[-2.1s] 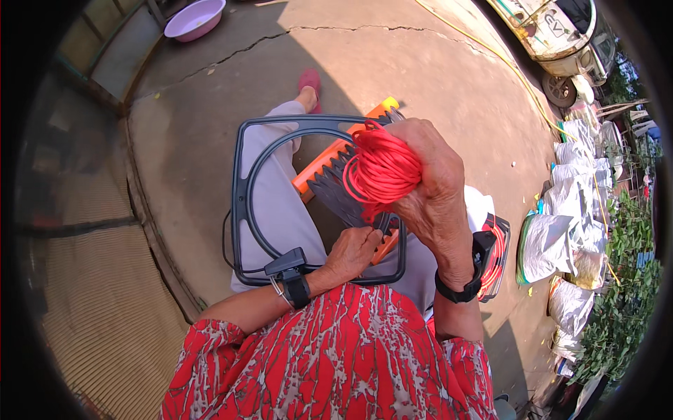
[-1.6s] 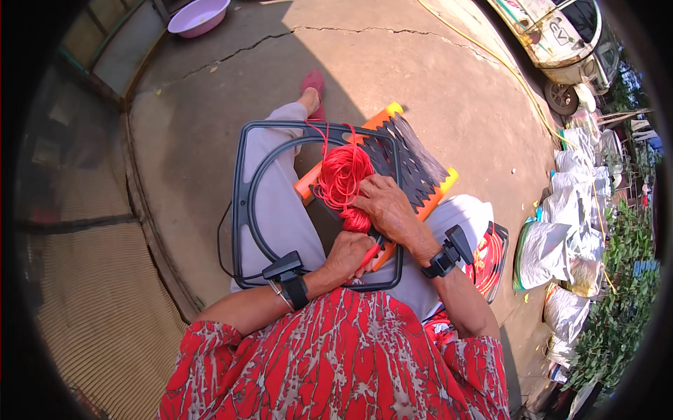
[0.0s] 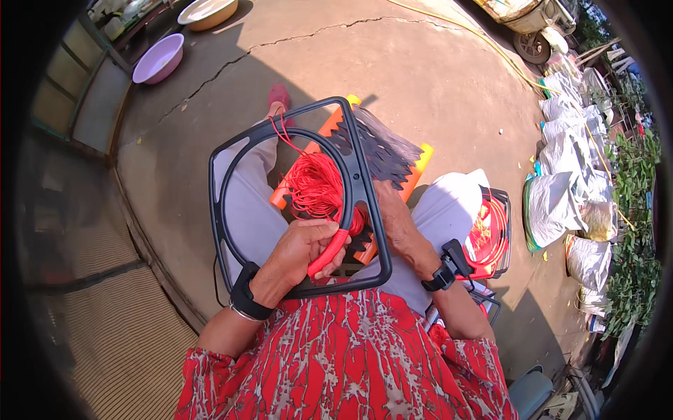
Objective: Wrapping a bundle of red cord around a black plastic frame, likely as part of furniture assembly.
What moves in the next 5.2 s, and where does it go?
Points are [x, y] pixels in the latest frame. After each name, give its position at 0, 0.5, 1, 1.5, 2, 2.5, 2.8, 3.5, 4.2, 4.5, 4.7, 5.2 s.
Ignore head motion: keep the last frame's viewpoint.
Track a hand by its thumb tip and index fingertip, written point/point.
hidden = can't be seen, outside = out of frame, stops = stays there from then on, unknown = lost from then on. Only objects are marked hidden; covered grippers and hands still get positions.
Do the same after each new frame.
black plastic frame with inner ring: [294, 199] [283, 203] [274, 200] [277, 207] [277, 203] [283, 207] [286, 205] [271, 200] [291, 210] [298, 209] [298, 210] [294, 201]
bundle of red cord: [321, 191] [334, 202] [348, 196] [345, 194] [357, 214] [331, 216] [448, 237] [558, 291] [595, 207] [350, 152] [330, 171] [318, 173]
left hand: [334, 221]/[346, 240] [324, 222]/[335, 238] [324, 208]/[333, 221] [334, 222]/[339, 235] [330, 214]/[336, 227] [336, 216]/[347, 222] [340, 220]/[345, 233] [323, 201]/[331, 215] [348, 234]/[350, 243] [360, 241]/[357, 256] [366, 242]/[363, 259] [356, 225]/[357, 241]
right hand: [365, 214]/[357, 198] [365, 228]/[350, 214] [384, 222]/[382, 196] [365, 249]/[353, 227] [367, 216]/[358, 204] [327, 229]/[343, 201] [480, 201]/[452, 210] [577, 274]/[572, 271] [615, 188]/[602, 185] [377, 165]/[361, 137] [330, 205]/[309, 195] [399, 260]/[399, 247]

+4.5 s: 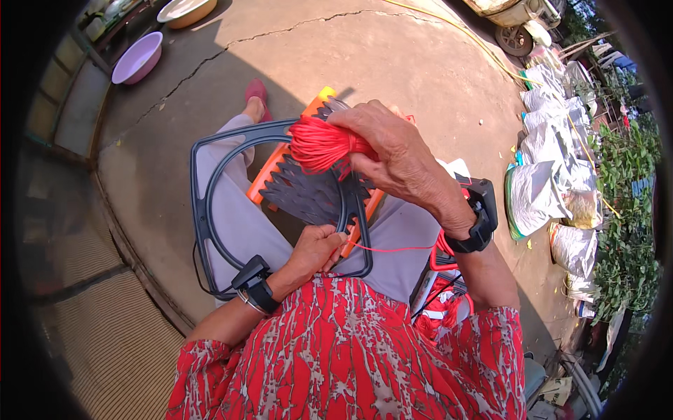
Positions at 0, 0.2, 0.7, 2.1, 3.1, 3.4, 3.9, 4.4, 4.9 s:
black plastic frame with inner ring: [278, 204] [278, 204] [273, 196] [243, 187] [249, 192] [247, 192] [246, 193] [252, 190] [258, 181]
bundle of red cord: [328, 144] [308, 164] [297, 166] [289, 176] [308, 211] [295, 207] [299, 211] [498, 240] [419, 248]
left hand: [342, 233]/[339, 249] [348, 234]/[345, 252] [336, 217]/[339, 234] [305, 192]/[309, 205] [301, 189]/[309, 193] [289, 187]/[300, 187] [292, 196]/[299, 194] [297, 193]/[301, 205] [296, 193]/[301, 207]
right hand: [356, 156]/[339, 128] [310, 198]/[288, 189] [382, 251]/[381, 239] [318, 223]/[326, 204] [295, 214]/[306, 187] [284, 237]/[282, 184] [285, 232]/[283, 200] [515, 211]/[509, 214] [414, 242]/[401, 213]

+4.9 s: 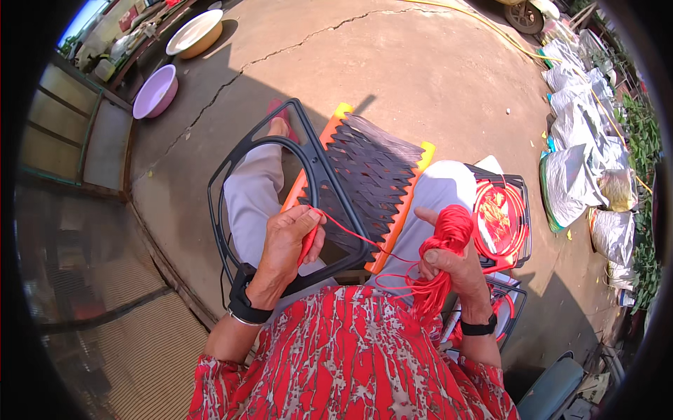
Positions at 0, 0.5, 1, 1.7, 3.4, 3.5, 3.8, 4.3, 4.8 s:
black plastic frame with inner ring: [279, 202] [296, 208] [299, 212] [300, 217] [287, 220] [287, 220] [295, 220] [306, 226] [298, 214]
bundle of red cord: [442, 257] [462, 271] [467, 275] [438, 216] [420, 218] [419, 212] [372, 167] [334, 169] [304, 191]
left hand: [316, 210]/[323, 223] [343, 219]/[354, 229] [345, 225]/[357, 232] [374, 235]/[370, 248] [338, 219]/[352, 235] [338, 219]/[352, 235] [344, 225]/[357, 241] [364, 235]/[372, 256] [354, 214]/[364, 230]
right hand: [434, 252]/[424, 221] [447, 271]/[451, 268] [459, 271]/[460, 270] [393, 223]/[409, 213] [411, 224]/[414, 205] [412, 217]/[418, 195] [377, 168]/[352, 140] [344, 221]/[327, 218] [392, 269]/[408, 265]

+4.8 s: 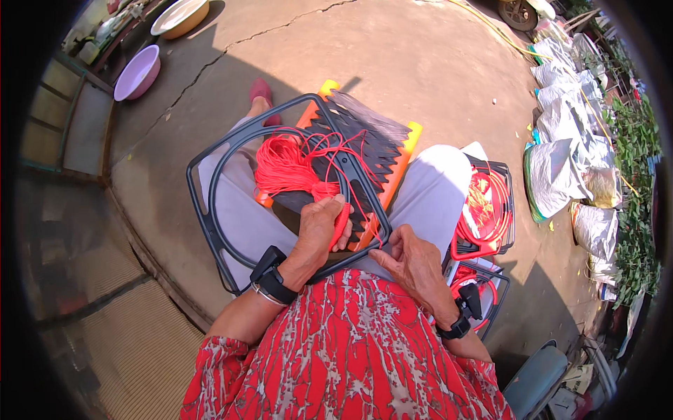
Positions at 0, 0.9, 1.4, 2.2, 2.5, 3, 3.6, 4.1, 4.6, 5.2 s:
black plastic frame with inner ring: [282, 195] [277, 198] [276, 200] [258, 203] [256, 204] [253, 205] stops
bundle of red cord: [292, 168] [292, 168] [292, 168] [292, 168] [287, 175] [306, 191] [317, 202] [298, 205] [519, 228] [399, 250]
left hand: [341, 195]/[350, 212] [337, 195]/[350, 211] [336, 200]/[347, 215] [314, 193]/[327, 209] [311, 193]/[325, 208] [309, 194]/[319, 209] [301, 192]/[311, 201] [299, 193]/[311, 194] [293, 187]/[309, 200] [279, 186]/[297, 200]
right hand: [381, 252]/[397, 248] [391, 240]/[392, 235] [384, 111]/[386, 89] [337, 213]/[334, 187] [333, 210]/[335, 193] [336, 223]/[342, 209] [317, 230]/[327, 202] [318, 215]/[305, 186] [520, 207]/[523, 218] [401, 268]/[395, 236]

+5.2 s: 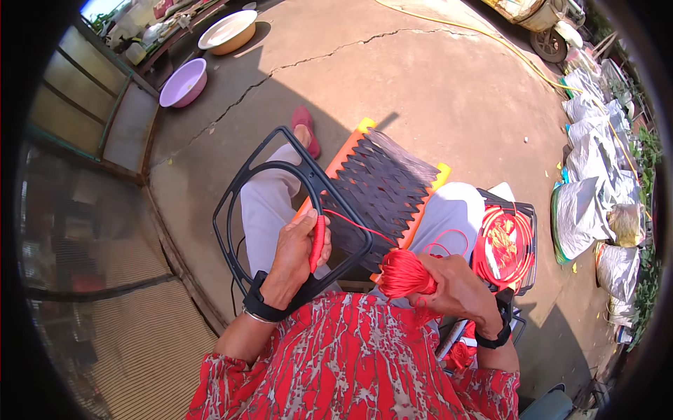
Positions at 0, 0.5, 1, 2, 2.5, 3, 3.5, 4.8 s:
black plastic frame with inner ring: [282, 223] [290, 210] [281, 222] [286, 220] [301, 219] [295, 211] [298, 194] [302, 206]
bundle of red cord: [410, 277] [406, 233] [408, 239] [433, 264] [428, 293] [419, 299] [368, 226] [445, 115]
left hand: [312, 209]/[326, 224] [325, 204]/[340, 220] [331, 216]/[346, 232] [345, 220]/[352, 226] [355, 236]/[363, 244] [362, 259]/[370, 252] [343, 228]/[352, 222] [364, 210]/[378, 224]
right hand: [415, 298]/[412, 267] [397, 231]/[397, 224] [397, 236]/[398, 221] [405, 273]/[415, 250] [403, 306]/[408, 278] [397, 323]/[401, 305] [363, 255]/[369, 224] [436, 134]/[443, 100]

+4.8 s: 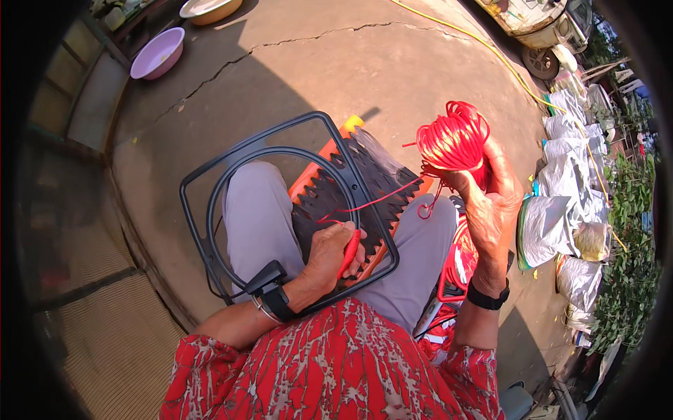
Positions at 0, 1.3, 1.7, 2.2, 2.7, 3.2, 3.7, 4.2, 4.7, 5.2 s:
black plastic frame with inner ring: [284, 214] [285, 206] [268, 208] [272, 218] [273, 221] [272, 219] [280, 218] [287, 217] [288, 217] [280, 218]
bundle of red cord: [455, 147] [328, 189] [327, 190] [367, 240] [339, 234] [489, 251] [519, 281] [429, 255] [433, 272] [378, 238]
left hand: [350, 222]/[362, 237] [341, 205]/[351, 222] [332, 202]/[343, 212] [330, 204]/[341, 214] [332, 215]/[341, 214] [326, 205]/[336, 218] [328, 207]/[342, 221] [343, 229]/[352, 241] [358, 245]/[360, 242] [351, 245]/[344, 255]
right hand: [447, 170]/[460, 135] [393, 240]/[395, 229] [343, 240]/[358, 221] [361, 239]/[371, 226] [323, 282]/[340, 203] [535, 219]/[517, 226] [540, 260]/[536, 265] [405, 251]/[408, 247] [387, 288]/[394, 277] [347, 265]/[355, 236]

